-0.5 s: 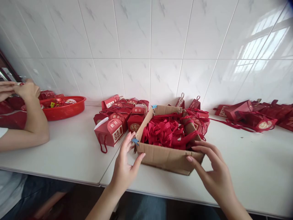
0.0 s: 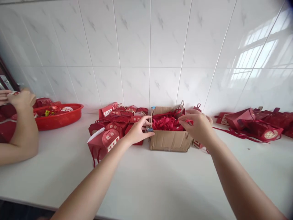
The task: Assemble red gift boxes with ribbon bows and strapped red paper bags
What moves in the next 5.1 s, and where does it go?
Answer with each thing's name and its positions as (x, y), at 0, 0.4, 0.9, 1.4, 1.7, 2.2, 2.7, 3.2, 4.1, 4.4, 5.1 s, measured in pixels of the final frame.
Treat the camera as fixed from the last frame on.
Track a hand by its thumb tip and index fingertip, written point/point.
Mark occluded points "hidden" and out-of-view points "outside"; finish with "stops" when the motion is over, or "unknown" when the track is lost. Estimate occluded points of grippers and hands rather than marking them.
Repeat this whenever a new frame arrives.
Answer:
cardboard box of red ribbons: (170, 130) (168, 128) (171, 127) (173, 128) (173, 127) (172, 126) (170, 125) (169, 127) (166, 127) stops
blue binder clip: (150, 130) (151, 130) (174, 139) (174, 140) (175, 140) (178, 142) (174, 138) (178, 138) (175, 139) stops
left hand: (154, 134)/(153, 120) (150, 137)/(147, 129) (166, 160)/(166, 146) (167, 129)/(166, 133) (167, 129)/(166, 134) (173, 138)/(175, 133) (183, 144)/(176, 133) (185, 145)/(174, 138) (183, 145)/(176, 136) (183, 146)/(176, 136) (180, 145)/(175, 136)
right hand: (181, 120)/(178, 121) (163, 121)/(159, 120) (171, 143)/(176, 141) (171, 143)/(180, 143) (171, 144)/(180, 144) (176, 145)/(179, 142) (174, 137)/(178, 137) (180, 136)/(181, 136) (175, 136)/(180, 138) (174, 137)/(180, 140) (176, 142)/(191, 140)

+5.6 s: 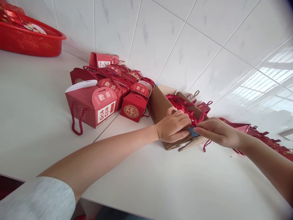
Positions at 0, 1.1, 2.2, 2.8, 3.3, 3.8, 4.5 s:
cardboard box of red ribbons: (178, 116) (179, 116) (185, 116) (199, 122) (202, 124) stops
left hand: (189, 132)/(187, 129) (189, 133)/(188, 130) (194, 133)/(195, 129) (198, 131)/(203, 127) (203, 127)/(197, 126) (205, 124)/(197, 124) (204, 128)/(199, 126)
right hand: (193, 130)/(213, 136) (194, 127)/(215, 130) (203, 129)/(203, 135) (202, 139)/(197, 136) (199, 137)/(200, 137) (197, 137)/(198, 137) (195, 132)/(197, 133)

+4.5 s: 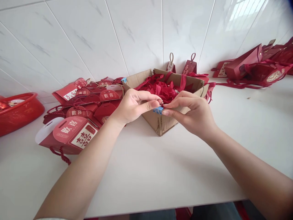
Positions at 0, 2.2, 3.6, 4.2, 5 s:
cardboard box of red ribbons: (165, 99) (157, 100) (158, 98) (154, 98) (152, 97)
blue binder clip: (158, 110) (127, 105) (133, 102) stops
right hand: (163, 111)/(165, 111) (201, 90)/(189, 98) (187, 111)/(187, 97) (129, 94)/(126, 95) (123, 108)/(132, 102)

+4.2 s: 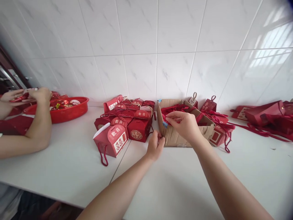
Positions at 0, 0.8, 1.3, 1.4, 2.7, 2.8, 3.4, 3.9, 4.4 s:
blue binder clip: (165, 124) (164, 125) (166, 125) (166, 125) (156, 117) stops
left hand: (164, 137)/(162, 138) (168, 139)/(161, 141) (167, 140)/(161, 141) (167, 140)/(161, 141) (161, 135)/(156, 136) (165, 138)/(160, 140) (167, 138)/(168, 141) (170, 143)/(170, 142) (172, 142)/(171, 141)
right hand: (168, 118)/(166, 118) (160, 127)/(166, 124) (162, 131)/(164, 122) (163, 130)/(164, 122) (203, 135)/(209, 128) (200, 141)/(206, 139) (191, 149)/(188, 145) (182, 147)/(180, 143) (184, 147)/(182, 143)

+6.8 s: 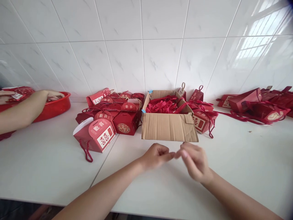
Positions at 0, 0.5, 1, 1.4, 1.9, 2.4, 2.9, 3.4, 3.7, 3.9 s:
red gift box with cord handle: (95, 134) (95, 134) (95, 134) (95, 134) (95, 134) (96, 140) (172, 140) (167, 148) (166, 149) (164, 149)
left hand: (178, 154)/(161, 160) (165, 138)/(163, 132) (146, 124)/(144, 119) (149, 125)/(145, 117) (143, 134)/(136, 141) (102, 144)/(84, 131) (187, 180)/(166, 125) (172, 161)/(166, 131) (173, 163)/(162, 135) (170, 161)/(161, 140)
right hand: (181, 153)/(174, 158) (175, 136)/(172, 126) (177, 135)/(175, 122) (172, 141)/(167, 128) (167, 150)/(171, 151) (172, 140)/(167, 136) (182, 135)/(176, 122) (172, 160)/(174, 124) (168, 158)/(174, 124) (166, 162)/(175, 125)

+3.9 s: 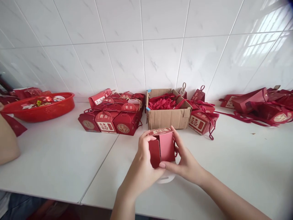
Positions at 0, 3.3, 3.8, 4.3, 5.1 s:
red gift box with cord handle: (161, 150) (166, 145) (165, 145) (164, 146) (158, 146)
red and gold candy packet: hidden (168, 155) (167, 155) (162, 186) (157, 204)
left hand: (166, 163)/(158, 141) (158, 157)/(159, 133) (158, 154)/(159, 133) (153, 158)/(158, 136) (159, 146)/(148, 138)
right hand: (162, 164)/(172, 127) (186, 149)/(172, 134) (185, 150)/(173, 133) (185, 153)/(173, 133) (174, 160)/(165, 136)

